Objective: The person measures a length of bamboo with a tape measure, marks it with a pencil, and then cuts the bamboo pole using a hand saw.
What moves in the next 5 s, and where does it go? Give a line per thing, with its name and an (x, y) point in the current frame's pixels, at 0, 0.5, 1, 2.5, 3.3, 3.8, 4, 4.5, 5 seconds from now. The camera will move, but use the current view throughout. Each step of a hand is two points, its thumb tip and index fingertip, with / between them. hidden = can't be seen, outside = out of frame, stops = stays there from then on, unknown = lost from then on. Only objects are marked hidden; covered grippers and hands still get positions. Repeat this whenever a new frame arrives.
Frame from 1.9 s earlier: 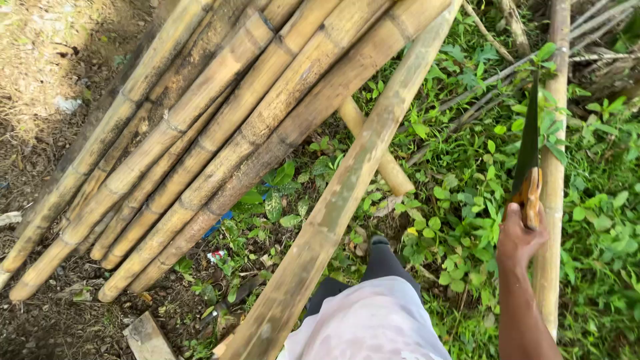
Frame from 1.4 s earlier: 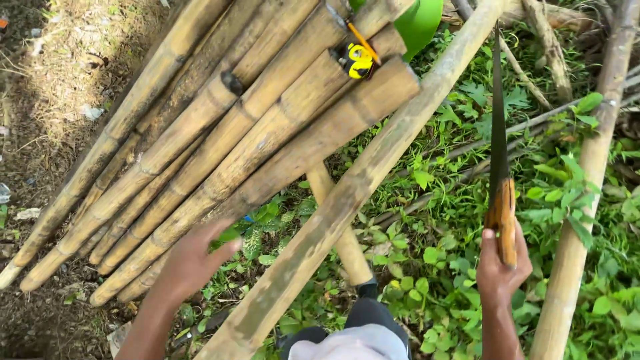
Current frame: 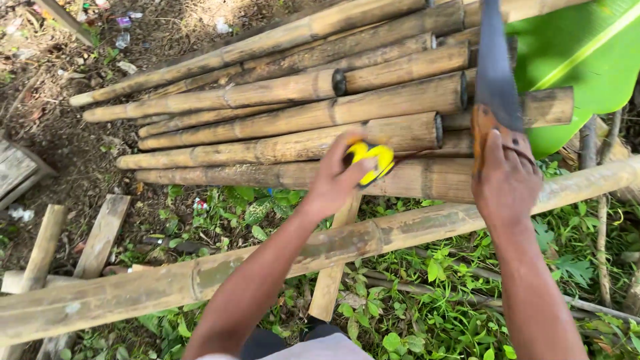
hand saw with wooden handle: (497, 92) (481, 76) (478, 147) stops
yellow and black tape measure: (370, 161) (266, 297) (291, 331) (288, 277) (333, 236) (368, 222) (380, 220) (388, 210) (386, 214)
left hand: (372, 166)/(368, 141) (249, 270)/(273, 272) (299, 303)/(307, 307) outside outside outside outside (256, 231)/(259, 225) (348, 221)/(373, 219)
right hand: (483, 157)/(495, 134) (452, 176)/(491, 127) (305, 308)/(307, 286) (269, 298)/(279, 270) (342, 244)/(346, 222) (372, 231)/(375, 208) (385, 227)/(388, 205) (385, 225)/(389, 201) (387, 223)/(390, 206)

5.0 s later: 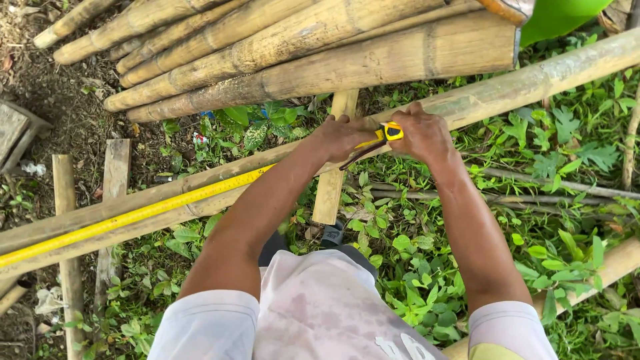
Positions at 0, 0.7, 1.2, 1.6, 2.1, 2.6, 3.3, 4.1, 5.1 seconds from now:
yellow and black tape measure: (392, 131) (406, 141) (402, 137) (400, 134) stops
orange pencil: hidden (382, 179) (395, 183) (397, 166) (386, 165) (394, 167) (383, 162) (382, 163) (417, 132)
left hand: (350, 145)/(378, 140) (346, 148)/(387, 148) (345, 146)/(382, 145) (351, 150)/(382, 140) (358, 146)/(383, 139) (363, 138)/(386, 136) (363, 143)/(387, 135) (366, 144)/(386, 135) (360, 148)/(380, 128)
right hand: (394, 141)/(395, 121) (387, 190)/(386, 178) (380, 178)/(377, 174) (374, 161)/(369, 160) (363, 163)/(365, 161) (370, 163)/(370, 163) (362, 158)/(364, 156) (361, 158)/(364, 156) (393, 134)/(418, 119)

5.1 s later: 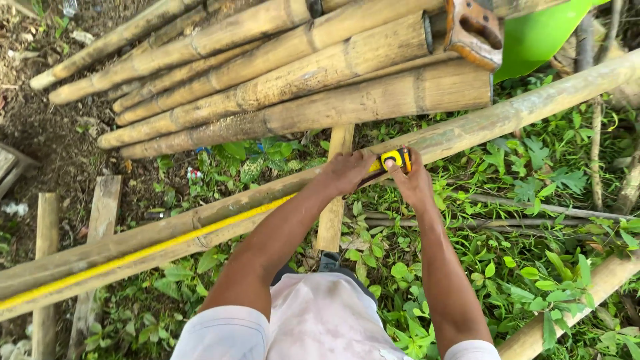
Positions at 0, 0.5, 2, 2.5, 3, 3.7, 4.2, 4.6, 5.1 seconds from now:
hand saw with wooden handle: (473, 18) (473, 18) outside outside outside outside (483, 113) (494, 204) (446, 247)
yellow and black tape measure: (395, 160) (342, 177) (428, 34) (446, 18) stops
orange pencil: (407, 160) (357, 177) (456, 53) (479, 21) outside outside (449, 8) stops
long greenish bamboo pole: (405, 156) (405, 156) (405, 156) (405, 156) (405, 156) (405, 156) (405, 156) (405, 156) (369, 150)
left hand: (356, 177)/(374, 158) (327, 193)/(325, 183) (420, 64)/(415, 20) (425, 43)/(439, 1) outside/(439, 13) (351, 109)/(348, 103) (438, 213)/(429, 200) (460, 230)/(449, 223) (341, 198)/(344, 166)
right hand: (386, 163)/(407, 148) (335, 187)/(356, 164) (447, 74)/(472, 33) (466, 42)/(482, 28) (488, 1)/outside (469, 7)/outside (485, 195)/(476, 196) (455, 201)/(450, 208) (419, 230)/(419, 232)

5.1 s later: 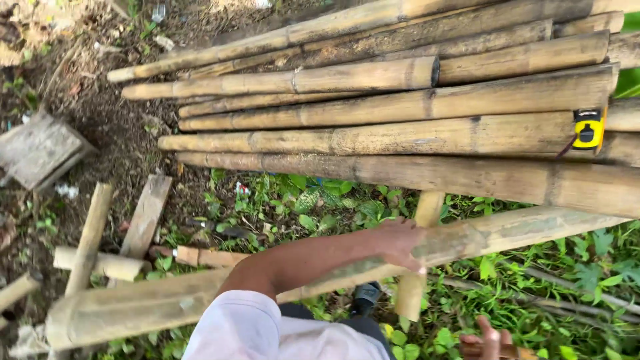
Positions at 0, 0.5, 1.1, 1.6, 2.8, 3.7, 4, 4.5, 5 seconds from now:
hand saw with wooden handle: (520, 353) outside (475, 347) (474, 331) outside outside (356, 307) (349, 322) (330, 296)
long greenish bamboo pole: (465, 239) (483, 251) (482, 261) (486, 261) (310, 270) (331, 259) (329, 250) (318, 254) (326, 239)
left hand: (421, 278)/(425, 241) (402, 277)/(398, 260) (398, 274)/(397, 272) (395, 276)/(396, 273) (220, 268)/(228, 276) (303, 256)/(294, 251) (283, 255)/(274, 238) (251, 290)/(251, 246) (267, 272)/(256, 234)
right hand: (483, 319)/(481, 319) (399, 330)/(411, 329) (384, 300)/(406, 302) (384, 302)/(412, 300) outside outside outside outside outside

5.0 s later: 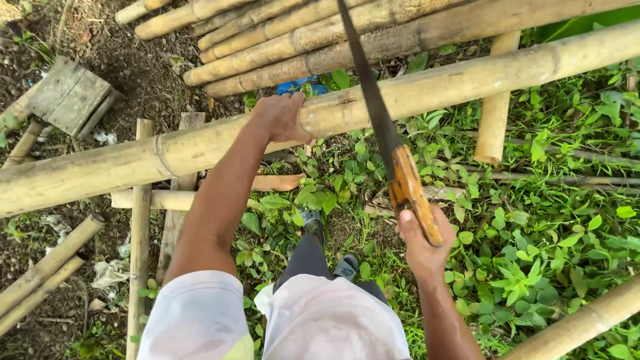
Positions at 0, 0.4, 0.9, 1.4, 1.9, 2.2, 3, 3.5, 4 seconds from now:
hand saw with wooden handle: (386, 130) (355, 137) (353, 164) (352, 180) (351, 190) (342, 130) (374, 202) (377, 216) (379, 203)
long greenish bamboo pole: (365, 105) (367, 106) (363, 100) (362, 103) (359, 101) (359, 93) (374, 98) (379, 101) (381, 102)
left hand: (313, 141)/(293, 110) (329, 108)/(296, 108) (325, 102)/(290, 110) (325, 103)/(293, 113) (318, 101)/(283, 104) (320, 95)/(284, 101) (319, 141)/(302, 90) (325, 145)/(307, 95) (326, 145)/(309, 94)
right hand: (407, 214)/(408, 212) (376, 214)/(379, 215) (375, 247)/(379, 246) (369, 257)/(373, 258) (376, 276)/(380, 276) (359, 215)/(367, 223) (390, 275)/(394, 264) (392, 288)/(399, 286) (390, 271)/(395, 266)

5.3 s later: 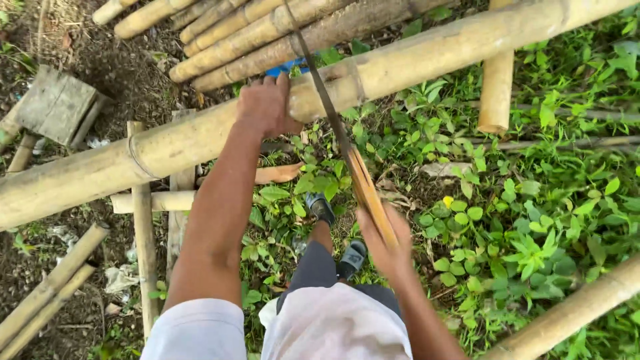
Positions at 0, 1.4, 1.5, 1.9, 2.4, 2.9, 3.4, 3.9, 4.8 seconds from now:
hand saw with wooden handle: (339, 130) (332, 102) (332, 120) (317, 91) (318, 102) (340, 137) (353, 156) (363, 194) (355, 175)
long greenish bamboo pole: (355, 80) (354, 75) (348, 71) (350, 77) (350, 83) (356, 94) (360, 84) (359, 89) (355, 83)
left hand: (302, 132)/(280, 83) (299, 128)/(273, 77) (296, 126)/(269, 76) (296, 131)/(270, 82) (296, 134)/(275, 86) (304, 144)/(280, 93) (303, 139)/(279, 92) (304, 141)/(280, 96) (299, 135)/(278, 83)
right hand: (365, 224)/(367, 222) (355, 190)/(359, 194) (362, 219)/(366, 219) (343, 180)/(349, 182) (341, 182)/(346, 182) (366, 216)/(371, 216) (372, 236)/(377, 231) (386, 263)/(390, 258) (376, 255)/(380, 244)

